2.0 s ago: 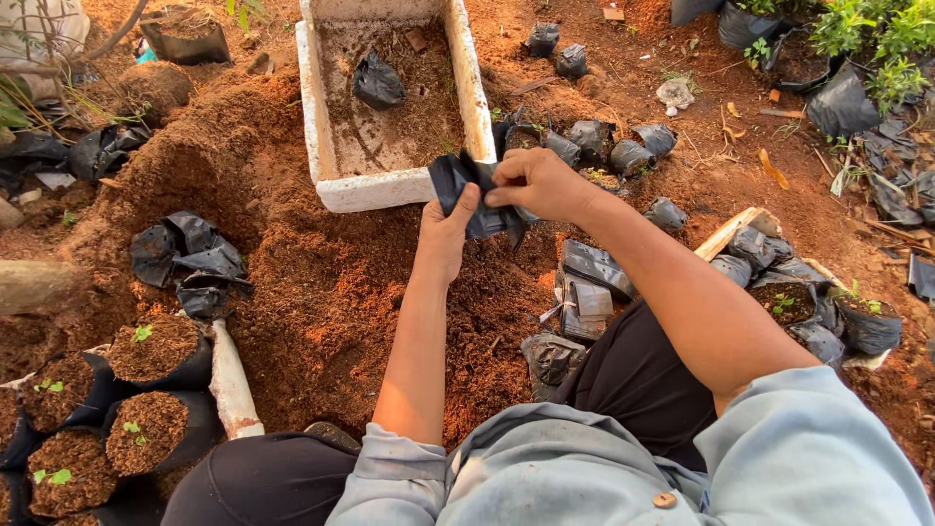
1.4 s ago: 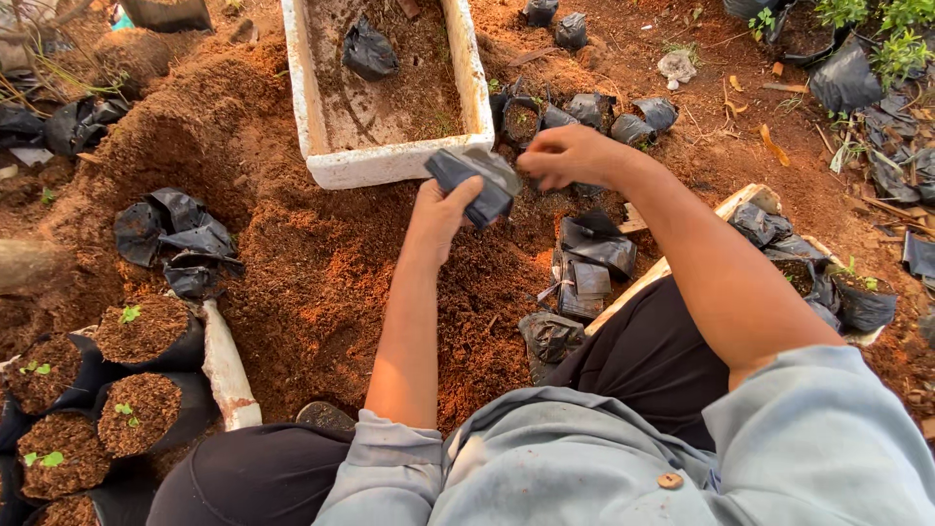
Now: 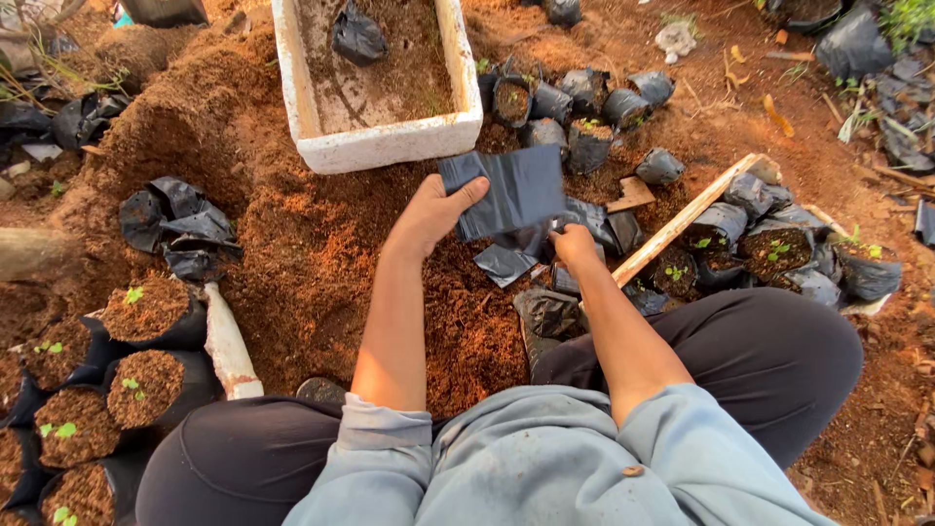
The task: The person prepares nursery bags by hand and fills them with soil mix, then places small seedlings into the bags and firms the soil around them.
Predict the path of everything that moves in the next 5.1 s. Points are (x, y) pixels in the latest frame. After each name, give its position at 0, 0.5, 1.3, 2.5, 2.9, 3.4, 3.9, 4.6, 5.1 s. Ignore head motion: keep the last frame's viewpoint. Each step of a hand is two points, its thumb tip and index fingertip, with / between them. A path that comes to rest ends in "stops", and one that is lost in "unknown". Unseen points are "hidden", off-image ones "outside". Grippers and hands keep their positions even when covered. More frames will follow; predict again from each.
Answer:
bunch of flat black nursery bags: (504, 191) (482, 204) (483, 205) (475, 214) (494, 224) (482, 234) (477, 222) (483, 215) (474, 214)
left hand: (483, 182)/(484, 194) (487, 197)/(485, 217) (485, 199)/(486, 213) (492, 196)/(490, 213) (500, 223)/(493, 239) (498, 207)/(496, 221) (487, 198)/(492, 209) (492, 213)/(491, 231) (490, 198)/(490, 222)
right hand: (542, 217)/(550, 225) (492, 188)/(488, 208) (499, 190)/(493, 204) (491, 212)/(491, 217) (511, 219)/(512, 223) (486, 223)/(485, 230) (492, 223)/(497, 231) (492, 201)/(489, 223) (481, 224)/(480, 229)

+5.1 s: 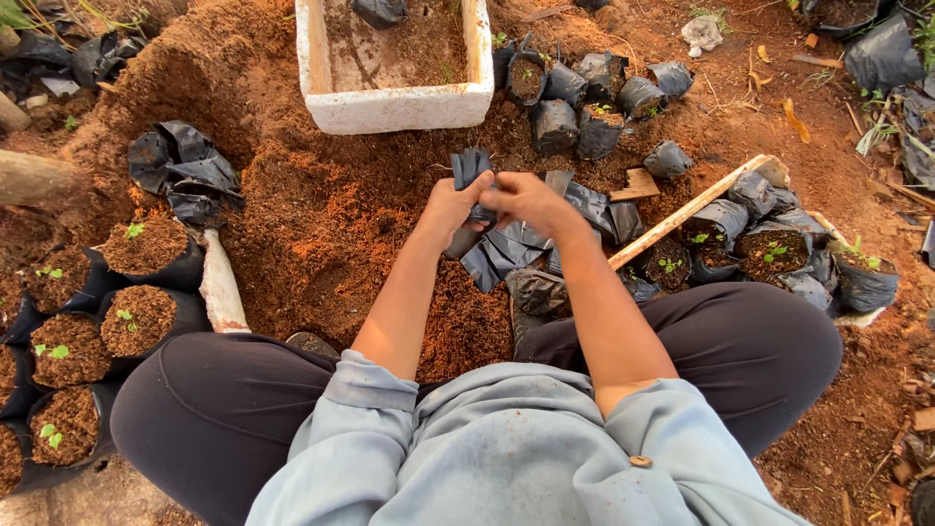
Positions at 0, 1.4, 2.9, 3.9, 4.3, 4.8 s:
bunch of flat black nursery bags: (472, 183) (463, 186) (478, 218) (467, 208) (487, 227) (459, 199)
left hand: (490, 168)/(488, 193) (481, 175)/(484, 187) (467, 197)/(466, 195) (476, 186)/(475, 188) (488, 211)/(485, 208) (474, 185)/(471, 193)
right hand: (477, 193)/(477, 199) (490, 179)/(503, 190) (509, 203)/(529, 213) (482, 194)/(480, 191) (536, 215)/(544, 221) (464, 218)/(479, 216)

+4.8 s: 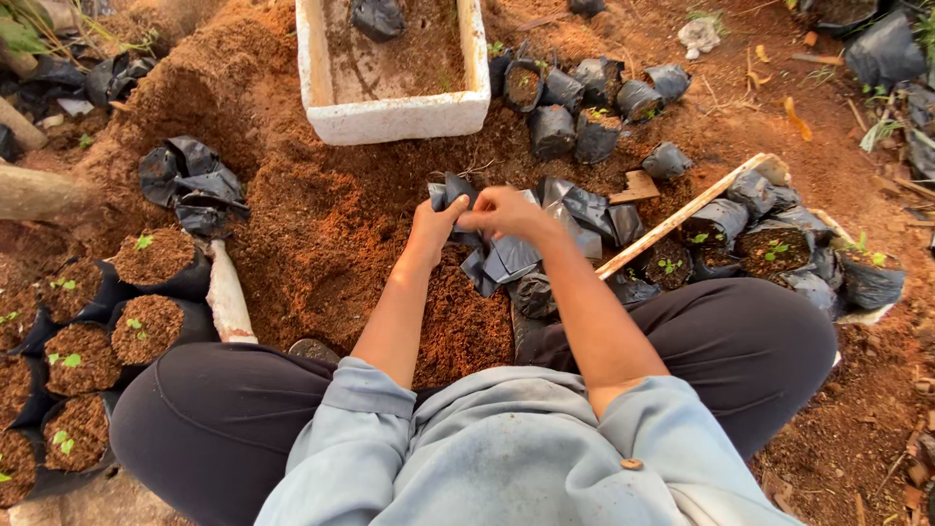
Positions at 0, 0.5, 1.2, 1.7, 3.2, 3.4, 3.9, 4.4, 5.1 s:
bunch of flat black nursery bags: (456, 205) (476, 207) (471, 215) (465, 221) (483, 233) (531, 236) (523, 232) stops
black plastic nursery bag: hidden hidden hidden hidden hidden (459, 229) (488, 171) (451, 189) (540, 191)
left hand: (471, 191)/(468, 199) (484, 186)/(486, 205) (470, 176)/(484, 207) (469, 187)/(474, 200) (475, 190)/(469, 214) (472, 185)/(465, 206) (415, 131)/(445, 166) (454, 154)/(465, 158) (497, 207)/(502, 212)
right hand: (461, 223)/(477, 221) (491, 198)/(498, 206) (463, 207)/(478, 218) (523, 206)/(531, 209) (488, 205)/(492, 204) (515, 208)/(546, 174) (505, 155)/(502, 149) (481, 153)/(474, 142) (611, 101)/(586, 95)

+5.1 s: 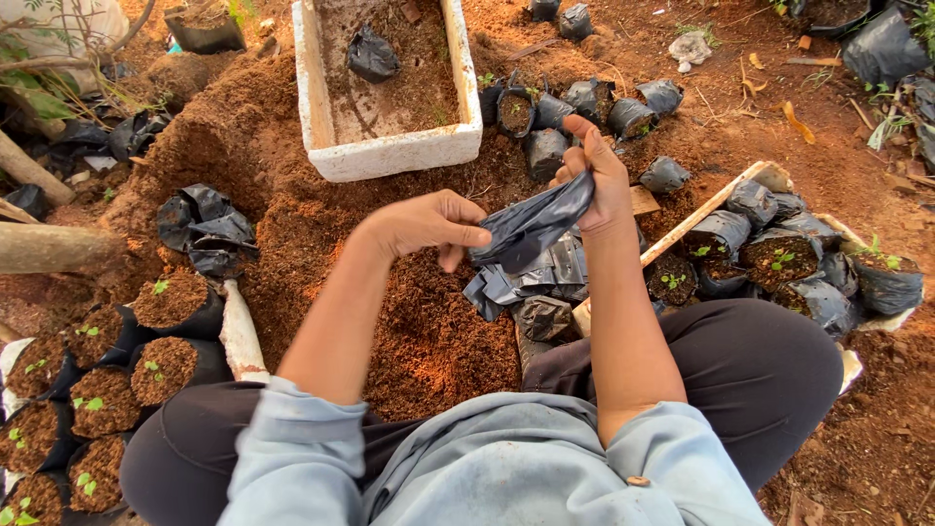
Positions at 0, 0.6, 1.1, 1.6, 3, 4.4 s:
black plastic nursery bag: (532, 222) (410, 230) (373, 287) (377, 306) (366, 311) (358, 316)
left hand: (489, 243)/(496, 246) (379, 259)/(396, 244) (345, 328)/(345, 309) (367, 344)/(377, 332) (366, 345)/(364, 341) (362, 323)/(352, 321)
right hand: (596, 131)/(571, 126) (418, 253)/(417, 248) (386, 273)/(388, 269) (413, 307)/(411, 282) (351, 255)/(367, 241) (409, 314)/(405, 296)

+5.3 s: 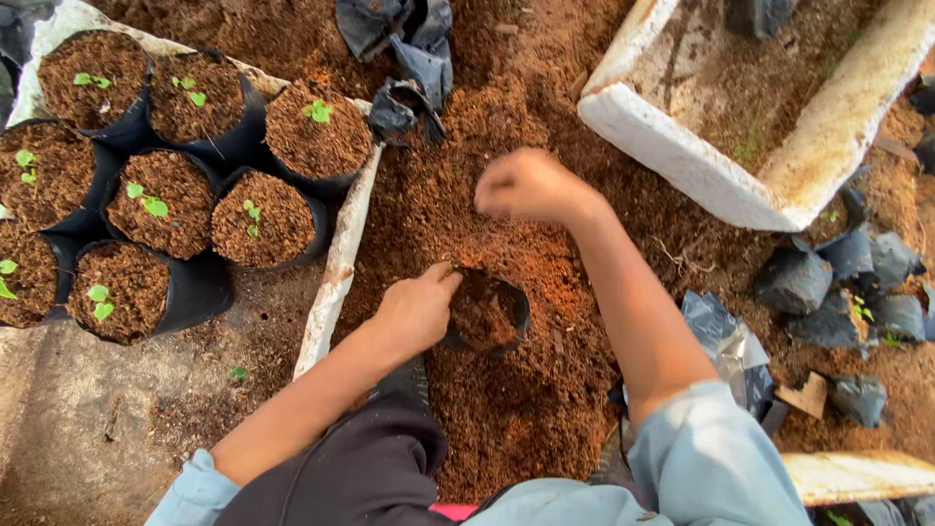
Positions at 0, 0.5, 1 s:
left hand: (441, 303)/(456, 275) (465, 359)/(483, 340) (444, 333)/(457, 326)
right hand: (489, 208)/(485, 200) (521, 268)/(502, 228) (520, 300)/(518, 266)

